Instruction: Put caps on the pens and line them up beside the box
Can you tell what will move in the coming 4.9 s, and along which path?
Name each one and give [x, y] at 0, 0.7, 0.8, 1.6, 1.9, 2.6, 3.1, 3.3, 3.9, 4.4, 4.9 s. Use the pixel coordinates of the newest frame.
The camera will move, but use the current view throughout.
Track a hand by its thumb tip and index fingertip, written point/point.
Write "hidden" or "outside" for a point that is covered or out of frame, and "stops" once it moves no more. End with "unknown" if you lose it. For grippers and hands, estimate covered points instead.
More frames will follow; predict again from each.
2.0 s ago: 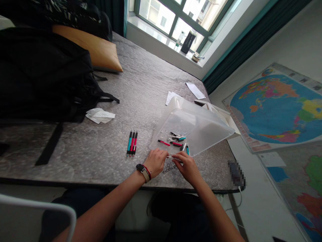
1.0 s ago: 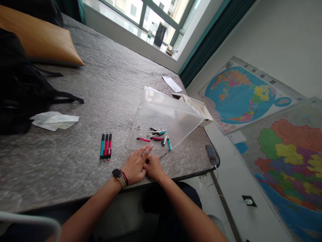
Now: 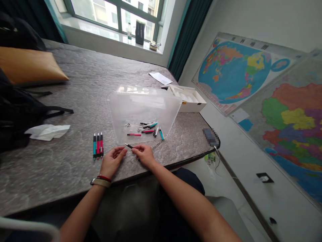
left hand: [127, 151]/[125, 149] [131, 140]/[131, 139] [130, 141]/[131, 139] [126, 142]/[128, 139] [127, 142]/[129, 139] [122, 140]/[124, 138] [118, 140]/[121, 138] [119, 142]/[122, 139] [120, 141]/[124, 139] [123, 141]/[125, 139] [124, 142]/[126, 140]
right hand: [131, 149]/[132, 149] [134, 145]/[137, 145] [134, 146]/[137, 146] [132, 145]/[136, 145] [133, 142]/[133, 144] [132, 146]/[133, 148] [131, 144]/[132, 147] [132, 142]/[131, 152] [132, 145]/[132, 154] [135, 143]/[134, 151] [135, 142]/[136, 151]

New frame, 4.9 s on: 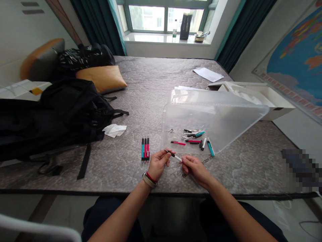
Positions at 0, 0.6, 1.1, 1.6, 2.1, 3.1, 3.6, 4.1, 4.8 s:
white pen with black grip: [177, 158] [176, 154] [185, 154] [177, 162] [169, 154] [178, 157] [176, 158] [176, 159] [176, 155]
left hand: [171, 154]/[172, 151] [166, 151]/[167, 149] [179, 161]/[176, 157] [181, 169]/[180, 167] [176, 162]/[176, 160] [178, 164]/[179, 168] [177, 164]/[179, 168] [177, 164]/[179, 170] [176, 157]/[180, 156]
right hand: [182, 157]/[182, 167] [190, 157]/[181, 155] [198, 147]/[191, 149] [182, 161]/[178, 155] [186, 149]/[183, 147] [200, 132]/[197, 128] [191, 131]/[189, 130] [194, 138]/[194, 139] [188, 147]/[187, 145]

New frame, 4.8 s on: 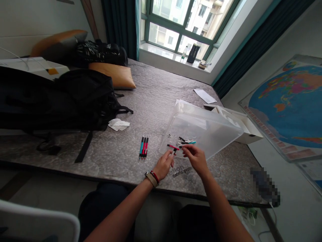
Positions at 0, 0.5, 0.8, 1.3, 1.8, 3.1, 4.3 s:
white pen with black grip: [173, 155] [171, 159] [177, 160] [177, 162] [175, 161] [178, 160] [166, 160]
small pen cap: [181, 147] [180, 159] [183, 159] [181, 161] [178, 161] [182, 159] hidden
left hand: [173, 156]/[176, 156] [170, 161]/[172, 157] [175, 162]/[176, 158] [175, 164]/[176, 161] [172, 164]/[174, 160] [176, 163]/[177, 160] [154, 151]/[164, 162]
right hand: [185, 149]/[183, 148] [182, 160]/[180, 159] [184, 161]/[182, 161] [182, 160]/[181, 163] [179, 159]/[179, 164] [183, 157]/[183, 166] [176, 160]/[174, 163]

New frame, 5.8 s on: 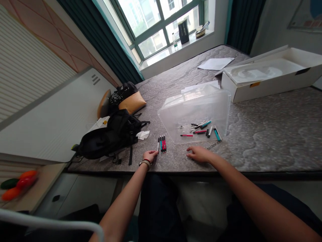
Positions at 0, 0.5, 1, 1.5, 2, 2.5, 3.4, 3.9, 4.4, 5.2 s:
black pen barrel: [207, 132] [207, 132] [207, 132] [207, 132] [207, 132] [207, 132] [207, 133] [209, 134] [194, 147] [189, 146]
left hand: [160, 152]/[158, 153] [158, 148]/[159, 152] [176, 164]/[178, 164] [189, 164]/[184, 148] [180, 165]/[178, 152] [181, 161]/[179, 150] [181, 162]/[184, 155] stops
right hand: [188, 155]/[187, 152] [185, 154]/[185, 151] [182, 151]/[183, 151] [170, 158]/[168, 153] [167, 160]/[173, 161] [173, 154]/[176, 158] [207, 138]/[208, 132] [206, 138]/[208, 136] [196, 149]/[192, 146] [188, 146]/[187, 144]

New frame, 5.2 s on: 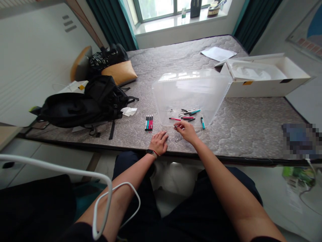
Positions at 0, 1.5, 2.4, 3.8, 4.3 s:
black pen barrel: [176, 128] [173, 121] [170, 124] stops
left hand: [166, 144]/[169, 136] [174, 122]/[175, 121] [170, 124]/[172, 122] [171, 124]/[174, 122] [171, 122]/[174, 120]
right hand: [175, 127]/[174, 126] [190, 116]/[189, 116] [196, 113]/[196, 113] [195, 113]/[194, 114] [190, 117]/[190, 115]

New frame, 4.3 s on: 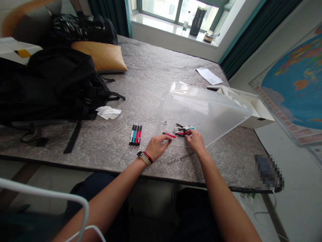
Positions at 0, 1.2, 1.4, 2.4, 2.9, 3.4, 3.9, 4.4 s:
black pen barrel: [166, 141] [169, 140] [171, 145] [170, 144] [176, 143] [173, 141] [170, 140] [170, 142]
left hand: [169, 143]/[173, 140] [173, 144]/[174, 140] [175, 146]/[175, 144] [173, 145]/[173, 144] [179, 144]/[176, 144] [177, 142]/[174, 142] [174, 140]/[174, 141] [175, 144]/[174, 143]
right hand: [187, 136]/[186, 134] [177, 143]/[176, 139] [187, 132]/[186, 132] [190, 135]/[188, 133] [185, 137]/[183, 135] [181, 137]/[178, 136] [177, 138]/[174, 136] [175, 140]/[175, 140]

